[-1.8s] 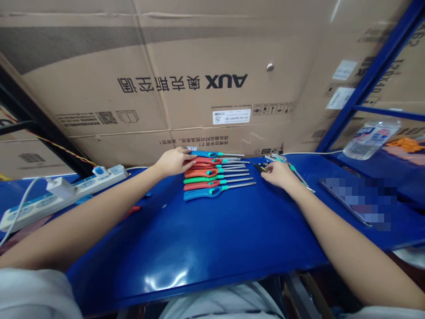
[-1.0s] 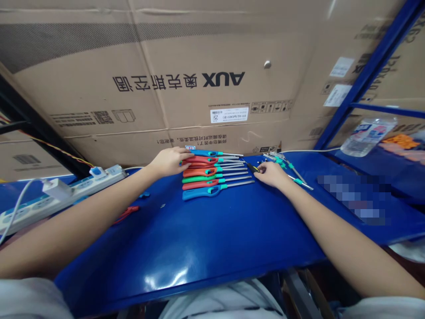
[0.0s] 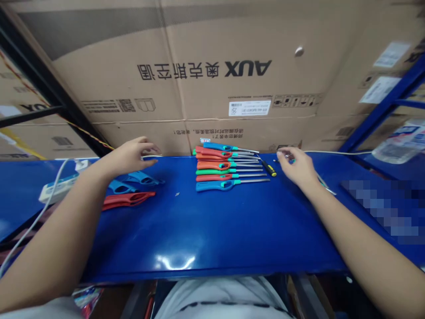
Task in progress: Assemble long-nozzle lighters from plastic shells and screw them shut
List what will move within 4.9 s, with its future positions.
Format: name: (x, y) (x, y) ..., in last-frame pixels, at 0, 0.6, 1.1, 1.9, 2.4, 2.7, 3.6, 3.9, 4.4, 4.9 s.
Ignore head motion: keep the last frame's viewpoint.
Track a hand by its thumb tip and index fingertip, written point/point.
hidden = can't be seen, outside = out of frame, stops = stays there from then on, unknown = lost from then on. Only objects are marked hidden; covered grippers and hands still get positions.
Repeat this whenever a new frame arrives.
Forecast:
blue plastic shell half: (144, 178) (147, 183) (204, 183) (229, 208) (236, 206) (236, 203) (234, 192) (235, 185) (238, 218) (237, 215)
blue plastic shell half: (144, 181) (147, 184) (204, 186) (229, 210) (236, 209) (236, 206) (234, 202) (230, 198) (231, 197) (226, 194)
left hand: (158, 161)/(160, 155) (145, 184)/(147, 184) (198, 190)/(197, 191) (225, 219)/(237, 219) (226, 222)/(233, 210) (225, 217)/(230, 214) (223, 213)/(225, 214) (219, 207)/(220, 208) (219, 205)/(221, 205) (224, 215)/(229, 208)
right hand: (278, 154)/(277, 152) (275, 156)/(271, 155) (267, 163)/(258, 163) (243, 219)/(243, 218) (259, 217)/(258, 215) (253, 216)/(259, 209) (249, 193)/(252, 195) (252, 184)/(260, 189) (253, 214)/(268, 215) (250, 210)/(266, 207)

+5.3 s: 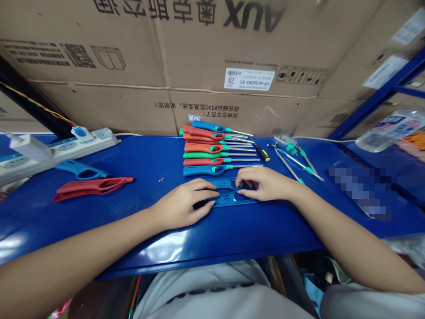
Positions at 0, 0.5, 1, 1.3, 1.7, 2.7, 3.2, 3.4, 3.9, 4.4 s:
blue plastic shell half: (227, 199) (221, 197) (222, 198) (223, 197) (223, 196) (214, 197) stops
metal lighter nozzle with wires: (288, 166) (288, 166) (288, 166) (288, 166) (288, 166) (288, 166) (294, 165) (294, 164) (299, 140) (246, 153)
left hand: (213, 203)/(223, 198) (203, 196)/(218, 191) (214, 207)/(223, 194) (212, 204)/(221, 193) (212, 204)/(220, 193) (213, 204)/(218, 194) (214, 202)/(220, 193) (213, 202)/(219, 193) (201, 201)/(208, 195) (209, 197)/(214, 185)
right hand: (242, 192)/(240, 190) (235, 193)/(233, 192) (235, 191)/(234, 191) (234, 191)/(234, 189) (235, 189)/(234, 187) (281, 153)/(288, 152) (285, 153)/(290, 158) (285, 152)/(289, 156) (295, 129)/(298, 132) (244, 164)/(245, 162)

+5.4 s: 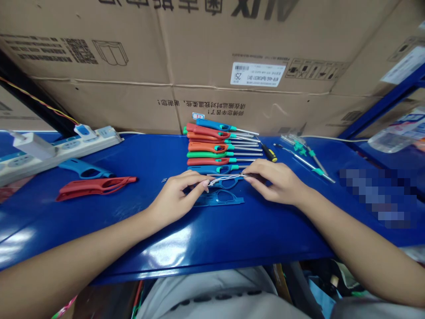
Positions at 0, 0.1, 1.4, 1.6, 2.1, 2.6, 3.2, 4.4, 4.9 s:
metal lighter nozzle with wires: (242, 176) (242, 177) (245, 198) (245, 198) (247, 197) (247, 198) (250, 198) (241, 202) (235, 201)
left hand: (208, 183)/(214, 185) (209, 183)/(214, 182) (209, 199)/(214, 197) stops
right hand: (248, 180)/(243, 177) (249, 180)/(243, 178) (250, 199)/(248, 201) (249, 199)/(247, 202) (248, 198)/(246, 202) (250, 198)/(249, 202) (240, 200)/(250, 194) (235, 204)/(249, 200) (233, 207)/(231, 206)

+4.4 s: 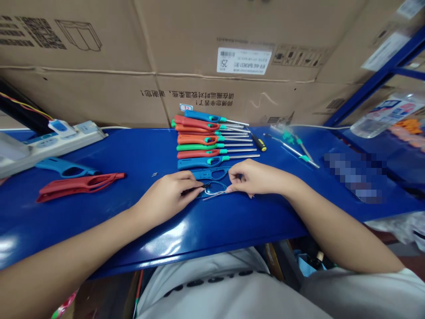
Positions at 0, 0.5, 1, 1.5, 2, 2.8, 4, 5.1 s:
metal lighter nozzle with wires: (230, 190) (225, 190) (222, 189) (227, 188) (226, 188) (221, 190) (215, 194) (216, 193)
left hand: (203, 189)/(206, 188) (202, 190)/(206, 189) (199, 189)/(203, 190) (199, 189)/(203, 189) (204, 191)/(207, 190) (203, 200)/(206, 189) (191, 203)/(204, 192) (192, 203)/(208, 189)
right hand: (225, 193)/(239, 188) (224, 196)/(222, 196) (224, 191)/(223, 192) (221, 194)/(224, 196) (216, 190)/(213, 189) (215, 187)/(215, 189) (213, 190)/(215, 189) (216, 191)/(218, 191)

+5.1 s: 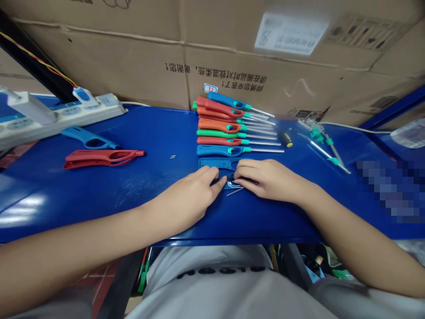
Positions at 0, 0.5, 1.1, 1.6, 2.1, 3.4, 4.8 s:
left hand: (210, 190)/(227, 179) (213, 190)/(223, 182) (221, 190)/(235, 182) (218, 187)/(231, 185) (215, 189)/(230, 187) (213, 192)/(225, 191) (212, 192)/(224, 191)
right hand: (236, 182)/(237, 182) (236, 193)/(239, 185) (240, 190)/(242, 187) (242, 193)/(248, 190) (242, 184)/(241, 187) (244, 191)/(240, 194) (241, 188)/(242, 197)

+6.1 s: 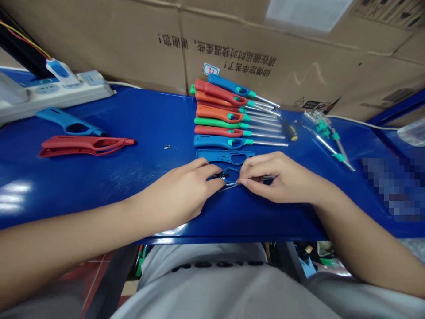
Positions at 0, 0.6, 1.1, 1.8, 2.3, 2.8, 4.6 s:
right hand: (244, 183)/(247, 193) (248, 182)/(253, 192) (250, 183)/(248, 190) (253, 184)/(244, 191) (250, 183)/(241, 186) stops

